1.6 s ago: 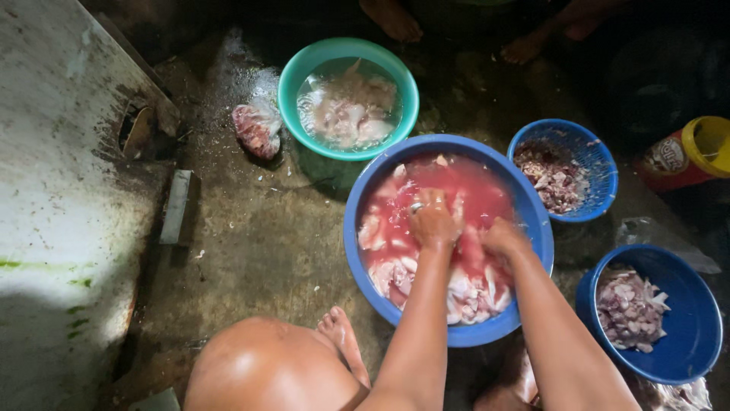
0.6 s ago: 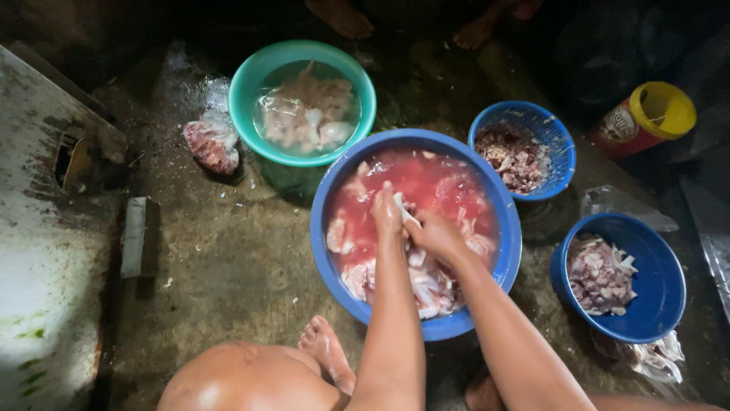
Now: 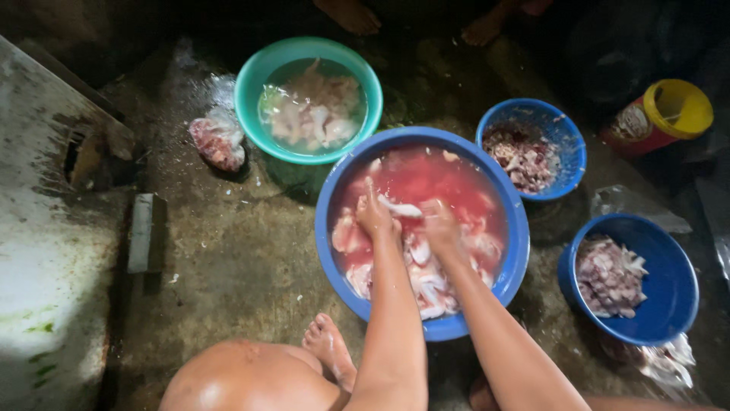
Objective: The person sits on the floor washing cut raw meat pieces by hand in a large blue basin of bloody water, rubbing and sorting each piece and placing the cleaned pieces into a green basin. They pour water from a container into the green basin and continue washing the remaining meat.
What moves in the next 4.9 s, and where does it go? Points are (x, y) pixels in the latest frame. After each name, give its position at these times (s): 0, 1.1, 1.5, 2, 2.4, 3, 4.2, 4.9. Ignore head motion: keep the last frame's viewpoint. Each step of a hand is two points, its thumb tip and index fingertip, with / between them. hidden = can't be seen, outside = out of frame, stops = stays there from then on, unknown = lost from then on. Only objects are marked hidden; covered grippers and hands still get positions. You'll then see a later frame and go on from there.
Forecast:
pale raw chicken piece: (401, 209) (343, 113) hidden hidden hidden hidden hidden hidden
red-streaked raw chicken piece: hidden hidden (410, 164) (423, 211) (422, 225) (425, 227) (430, 226) (460, 208)
left hand: (376, 186)/(365, 177) (377, 168)/(370, 161) (409, 170)/(401, 153) (422, 204)/(426, 219) (424, 201)/(435, 218) (423, 209)/(433, 227) (429, 205)/(437, 225) (422, 193)/(434, 205)
right hand: (427, 212)/(427, 212) (384, 129)/(389, 115) (441, 181)/(435, 176) (422, 212)/(416, 207) (419, 208)/(412, 203) (423, 208)/(417, 207) (432, 218)/(423, 211) (471, 195)/(466, 196)

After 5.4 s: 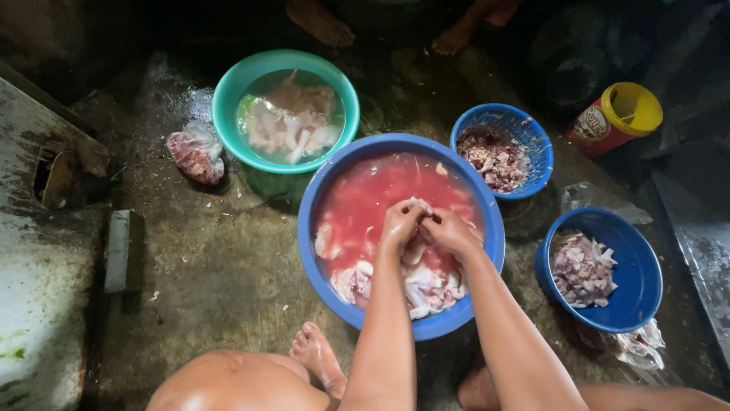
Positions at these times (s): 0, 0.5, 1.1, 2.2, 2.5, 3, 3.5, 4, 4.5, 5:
red-streaked raw chicken piece: (420, 209) (410, 211) (414, 220) (394, 205) (387, 213) (426, 206) (405, 220) (326, 137) (288, 132) (288, 132)
flat pinkish raw chicken piece: hidden hidden hidden hidden hidden hidden hidden hidden (350, 231) (399, 207)
left hand: (423, 202)/(428, 202) (408, 201)/(407, 207) (398, 194)/(397, 206) (408, 207)/(406, 197) (395, 193)/(392, 201) (368, 189)/(364, 182) (381, 184)/(391, 192) (379, 195)/(384, 203) (397, 197)/(406, 207) (395, 193)/(399, 206)
right hand: (425, 222)/(424, 219) (416, 221)/(418, 220) (431, 209)/(422, 212) (452, 196)/(458, 190) (396, 227)/(401, 224) (433, 206)/(433, 201) (400, 226)/(402, 219) (337, 168)/(341, 159) (358, 218)/(352, 213) (412, 228)/(414, 238)

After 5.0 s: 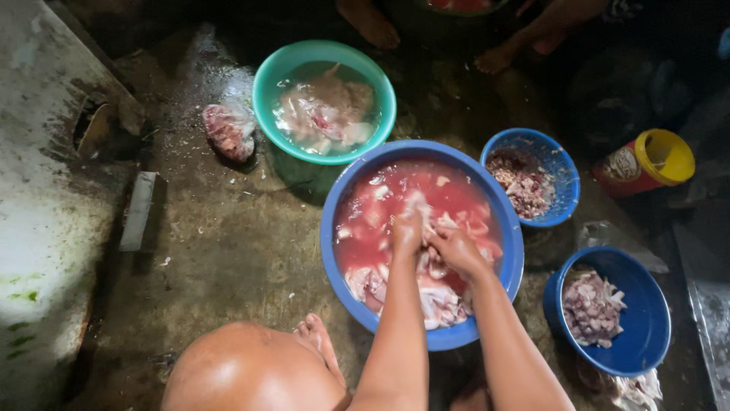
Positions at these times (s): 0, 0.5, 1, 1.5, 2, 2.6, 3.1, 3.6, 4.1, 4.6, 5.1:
flat pinkish raw chicken piece: (420, 215) (444, 223) (466, 196) (433, 213) (429, 165) hidden hidden hidden hidden hidden hidden
whitish raw chicken piece: hidden hidden hidden hidden hidden hidden (424, 231) (431, 226) (428, 228) (376, 143) hidden
left hand: (418, 201)/(419, 213) (439, 227)/(443, 218) (423, 214)/(421, 214) (421, 201)/(433, 202) (406, 205)/(406, 216) (413, 209)/(412, 206) (403, 203)/(406, 212) (418, 212)/(419, 223) (420, 211)/(417, 213) (401, 209)/(405, 214) (374, 182)/(388, 202)
right hand: (430, 237)/(429, 248) (441, 220)/(442, 231) (472, 204)/(468, 207) (423, 217)/(420, 215) (419, 173)/(417, 162) (413, 202)/(408, 199) (423, 238)/(420, 232) (455, 210)/(452, 222) (436, 214)/(426, 223) (388, 156)/(392, 147) (410, 250)/(404, 238)

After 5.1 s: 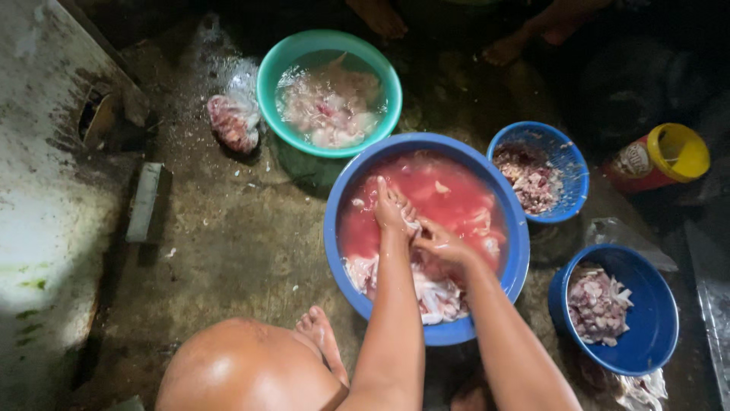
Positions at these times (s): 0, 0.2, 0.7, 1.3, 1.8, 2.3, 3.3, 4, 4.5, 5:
long white raw chicken piece: (411, 221) (428, 239) (456, 222) (451, 198) (426, 193) (441, 233) (435, 222) hidden hidden hidden
slender pale raw chicken piece: hidden hidden hidden hidden hidden hidden hidden hidden (430, 195) (423, 224)
left hand: (378, 174)/(392, 194) (400, 169)/(405, 191) (441, 207)/(433, 212) (437, 206)/(437, 218) (448, 200)/(447, 216) (392, 160)/(392, 164) (401, 179)/(397, 200) (393, 176)/(390, 176) (435, 207)/(427, 214) (417, 185)/(418, 188)
right hand: (414, 243)/(407, 231) (425, 222)/(421, 231) (498, 203)/(481, 213) (455, 203)/(461, 205) (432, 217)/(426, 219) (458, 243)/(458, 253) (447, 228)/(451, 229) (392, 123)/(394, 116) (429, 197)/(426, 201) (434, 223)/(423, 227)

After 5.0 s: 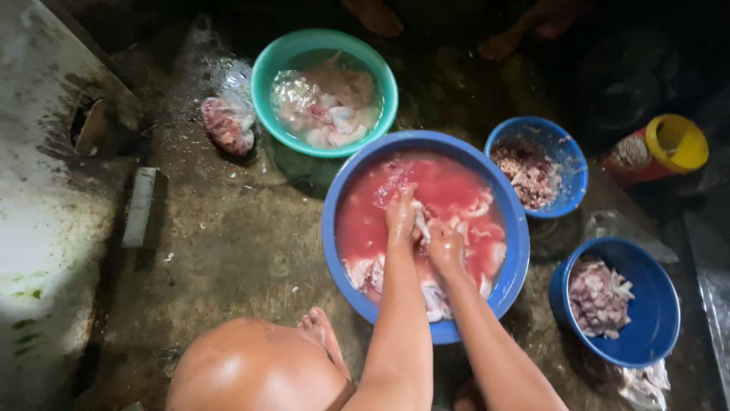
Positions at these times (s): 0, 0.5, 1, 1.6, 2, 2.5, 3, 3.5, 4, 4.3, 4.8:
slender pale raw chicken piece: (421, 221) (412, 219) (418, 230) (382, 126) hidden hidden hidden hidden hidden hidden hidden
white raw chicken strip: hidden hidden hidden hidden hidden hidden hidden (391, 217) (417, 203) (412, 202) (410, 233)
left hand: (414, 182)/(416, 185) (375, 181)/(392, 192) (392, 187)/(399, 202) (418, 210)/(409, 202) (445, 244)/(439, 242) (403, 202)/(403, 205) (383, 186)/(371, 195) (400, 196)/(383, 199) (379, 212)/(364, 184) (429, 209)/(429, 218) (409, 182)/(413, 186)
right hand: (432, 221)/(421, 224) (445, 216)/(442, 227) (424, 225)/(418, 226) (391, 137)/(393, 117) (431, 192)/(429, 187) (395, 231)/(382, 224) (403, 222)/(399, 212) (381, 226)/(377, 212) (425, 204)/(427, 196) (420, 214)/(414, 198) (409, 228)/(397, 223)

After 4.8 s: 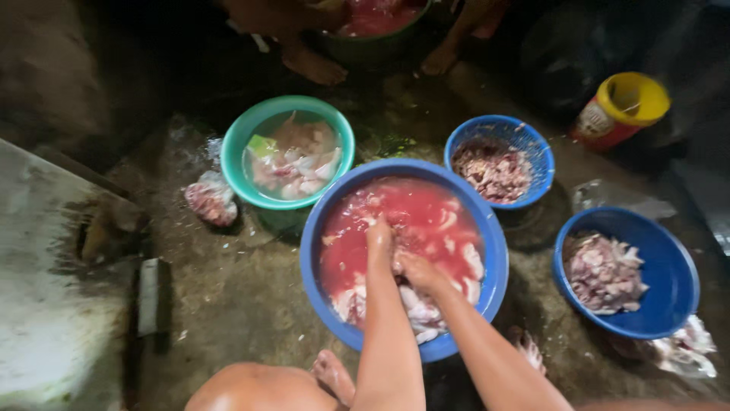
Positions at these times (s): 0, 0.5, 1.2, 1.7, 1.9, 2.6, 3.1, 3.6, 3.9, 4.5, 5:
raw chicken piece with white skin: hidden hidden (397, 241) (403, 241) (399, 237) (302, 169) hidden hidden hidden hidden hidden
plump pink raw chicken piece: hidden hidden hidden hidden hidden hidden (449, 240) (435, 238) (431, 227) (432, 229) (437, 235)
left hand: (385, 208)/(391, 211) (359, 199)/(369, 204) (352, 213)/(367, 222) (344, 205)/(366, 213) (336, 200)/(357, 203) (462, 231)/(452, 234) (456, 245)/(450, 244) (407, 231)/(403, 241) (445, 231)/(446, 238) (437, 228)/(425, 211) (429, 223)/(423, 221)
right hand: (394, 251)/(384, 249) (422, 260)/(423, 258) (404, 255)/(407, 235) (409, 254)/(415, 245) (411, 252)/(416, 248) (321, 168)/(324, 146) (442, 224)/(442, 228) (434, 234)/(429, 237) (444, 218)/(433, 220) (442, 227)/(438, 225) (437, 234)/(437, 232)

